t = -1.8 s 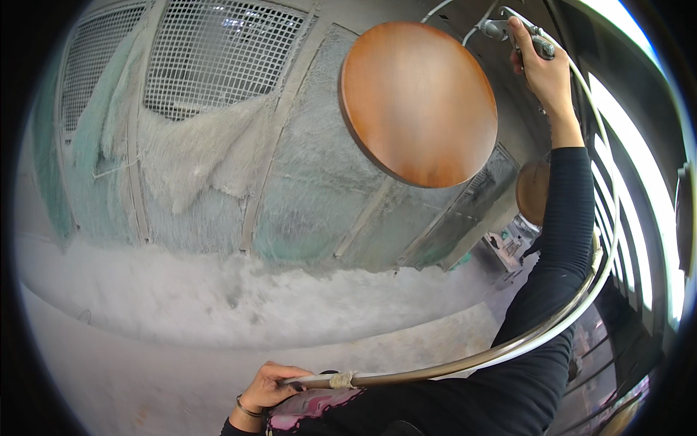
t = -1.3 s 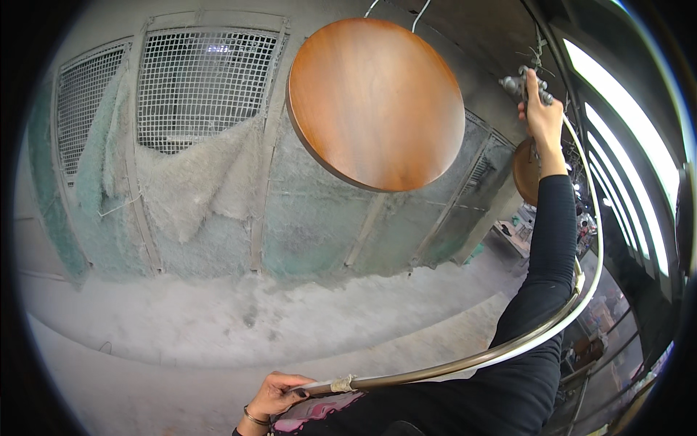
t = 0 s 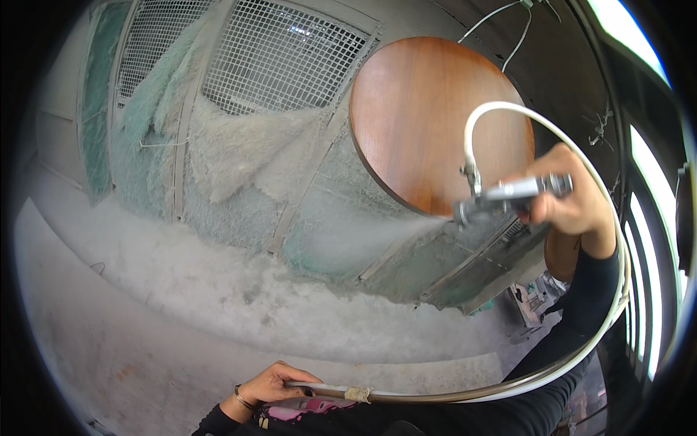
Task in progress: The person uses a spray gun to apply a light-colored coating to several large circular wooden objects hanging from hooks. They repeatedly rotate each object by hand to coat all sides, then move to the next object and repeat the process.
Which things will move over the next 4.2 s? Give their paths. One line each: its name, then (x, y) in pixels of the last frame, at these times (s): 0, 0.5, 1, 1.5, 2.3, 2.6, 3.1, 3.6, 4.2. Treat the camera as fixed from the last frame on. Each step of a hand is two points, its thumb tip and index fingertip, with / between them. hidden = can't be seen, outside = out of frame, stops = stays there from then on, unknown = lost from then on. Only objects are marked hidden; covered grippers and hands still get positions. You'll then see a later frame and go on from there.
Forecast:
metal spray gun: (506, 196) (516, 212) (517, 156) (551, 97) (536, 214) (540, 95) (559, 205) (481, 296) (495, 361)
paired white and brown hoses: (566, 365) (565, 361) (562, 314) (563, 289) (558, 304) (551, 276) (572, 310) (504, 365) (489, 388)
left hand: (307, 393)/(319, 382) (310, 389)/(322, 378) (346, 372)/(354, 358) (375, 363)/(380, 351) (377, 362)/(383, 352) (379, 360)/(383, 350) (388, 368)/(394, 357) (385, 379)/(392, 369) (458, 372)/(461, 368)
right hand: (526, 202)/(507, 175) (526, 235)/(516, 198) (519, 177)/(513, 153) (552, 105)/(550, 114) (548, 228)/(534, 203) (538, 99)/(538, 109) (587, 225)/(559, 200) (499, 287)/(476, 300) (509, 355)/(494, 356)

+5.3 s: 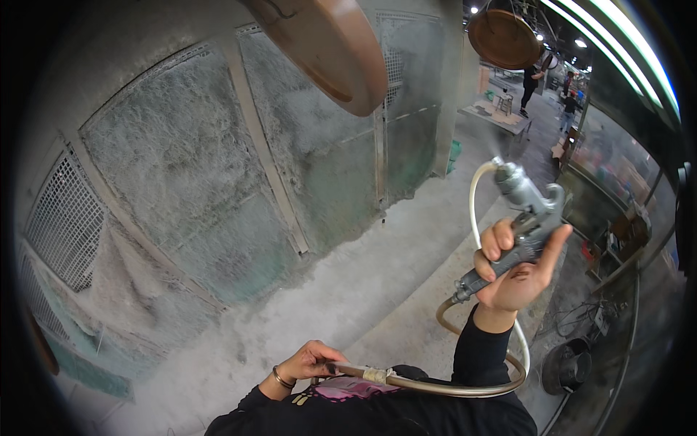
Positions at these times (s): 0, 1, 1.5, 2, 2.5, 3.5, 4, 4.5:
metal spray gun: (525, 223) (484, 251) (496, 251) (491, 260) (486, 169) outside hidden hidden
paired white and brown hoses: (479, 391) (445, 316) (457, 307) (464, 304) (533, 263) (580, 337) hidden hidden
round wooden tabletop: (321, 46) (253, 56) (311, 28) (288, 14) (231, 36) (208, 43) stops
left hand: (334, 373)/(346, 365) outside/(172, 3) outside outside outside (302, 378)/(312, 352) outside outside
right hand: (570, 233)/(515, 236) (497, 235)/(482, 245) (508, 236)/(494, 246) (504, 245)/(488, 256) (501, 157)/(484, 165) unknown

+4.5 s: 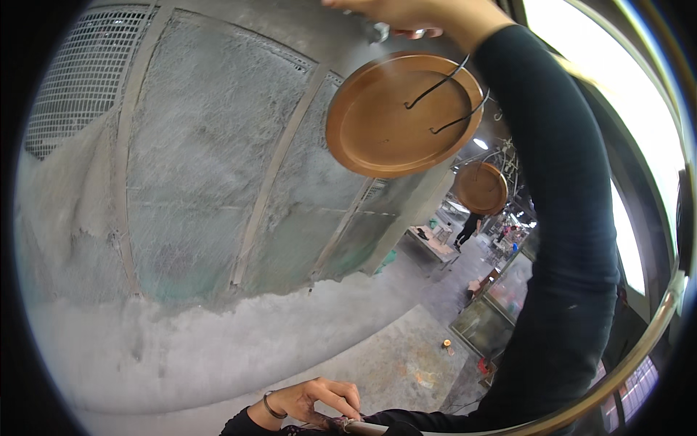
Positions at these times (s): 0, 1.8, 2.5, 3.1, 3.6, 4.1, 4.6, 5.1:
metal spray gun: (390, 29) (311, 279) hidden hidden (318, 312) (504, 228) (452, 156) (419, 121)
paired white and brown hoses: (615, 376) (383, 365) (299, 434) outside outside (502, 403) (477, 408) (511, 411)
left hand: (333, 431)/(357, 419) (360, 413)/(352, 400) (370, 345)/(365, 343) (373, 376)/(368, 374) (384, 429)/(374, 422) outside outside outside
right hand: outside/(382, 18) (326, 280)/(309, 274) (307, 299)/(294, 303) (296, 315)/(283, 320) (323, 300)/(305, 303) (516, 231)/(490, 233) (494, 160)/(452, 145) (422, 102)/(413, 143)

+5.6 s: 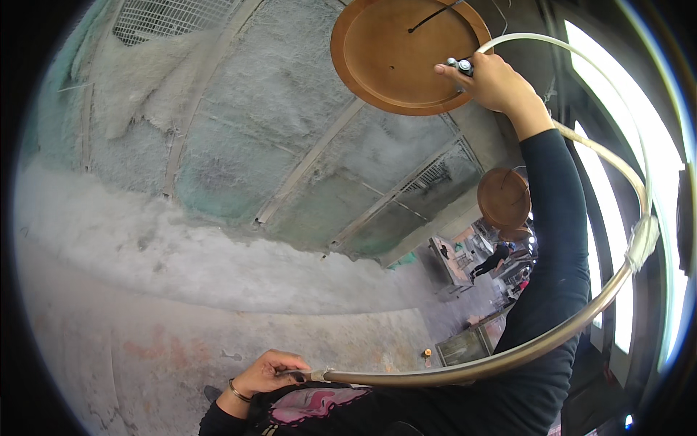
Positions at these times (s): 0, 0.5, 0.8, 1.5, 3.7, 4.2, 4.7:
metal spray gun: (462, 68) (511, 45) (515, 89) (428, 194) (412, 109) (490, 69) outside
paired white and brown hoses: (544, 343) (541, 335) (475, 337) (378, 320) (196, 293) (180, 229) (137, 205)
left hand: (302, 381)/(309, 373) (295, 383)/(300, 373) (277, 383)/(278, 373) (208, 307)/(218, 304) (113, 207)/(114, 220) (105, 228)/(115, 228) (97, 216)/(107, 222)
right hand: (437, 73)/(476, 84) (498, 43)/(513, 59) (525, 96)/(495, 94) (442, 200)/(417, 191) (438, 108)/(409, 119) (522, 58)/(491, 79) outside/(432, 16)

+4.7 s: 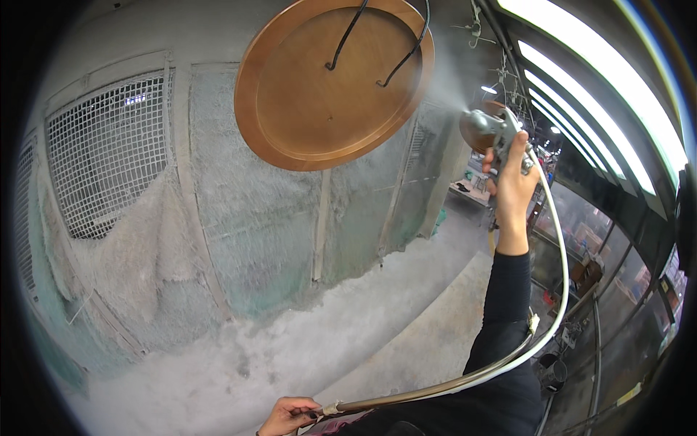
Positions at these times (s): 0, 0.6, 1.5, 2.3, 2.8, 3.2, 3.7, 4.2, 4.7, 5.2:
metal spray gun: (503, 133) (412, 160) (450, 316) (419, 294) (423, 293) (418, 272) (430, 225) (450, 283) (440, 278) (410, 158)
paired white and brown hoses: (501, 367) (495, 355) (384, 371) (378, 366) (380, 360) (381, 355) (483, 269) (449, 394) outside (421, 364)
round wooden tabletop: (333, 78) (333, 78) (270, 77) (174, 105) (226, 124) (258, 117) (91, 136) stops
left hand: (315, 413)/(320, 407) (315, 429)/(328, 417) (453, 10)/outside outside outside (319, 45)/(291, 43) (249, 193)/(243, 172) outside (258, 431)/outside (262, 409)/(264, 413)
right hand: (525, 128)/(491, 141) (415, 158)/(409, 176) (459, 308)/(446, 319) (426, 287)/(420, 302) (431, 286)/(422, 298) (425, 261)/(418, 275) (448, 218)/(430, 234) (486, 294)/(445, 275) (480, 286)/(433, 275) (432, 137)/(409, 156)

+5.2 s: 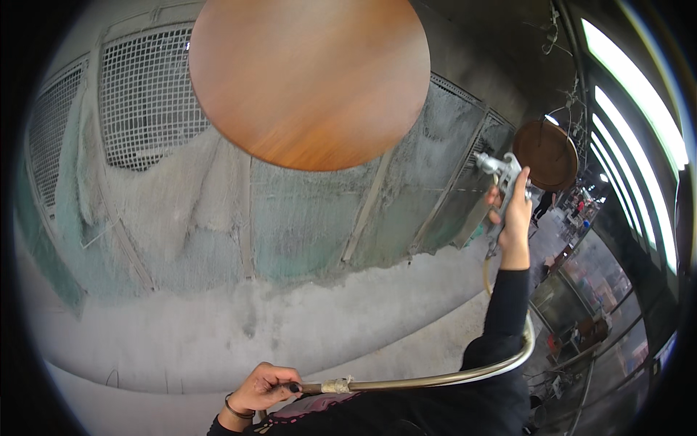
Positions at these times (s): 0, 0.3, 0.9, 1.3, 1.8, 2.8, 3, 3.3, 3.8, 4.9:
metal spray gun: (504, 180) (572, 92) hidden hidden hidden hidden hidden hidden hidden (482, 116)
paired white and brown hoses: (479, 373) (492, 338) hidden hidden hidden hidden hidden hidden hidden hidden
left hand: (298, 390)/(298, 393) (298, 352)/(304, 361) (169, 370)/(190, 386) (154, 413)/(162, 418) (133, 433)/outside unknown
right hand: (530, 167)/(503, 177) (598, 90)/(566, 86) unknown

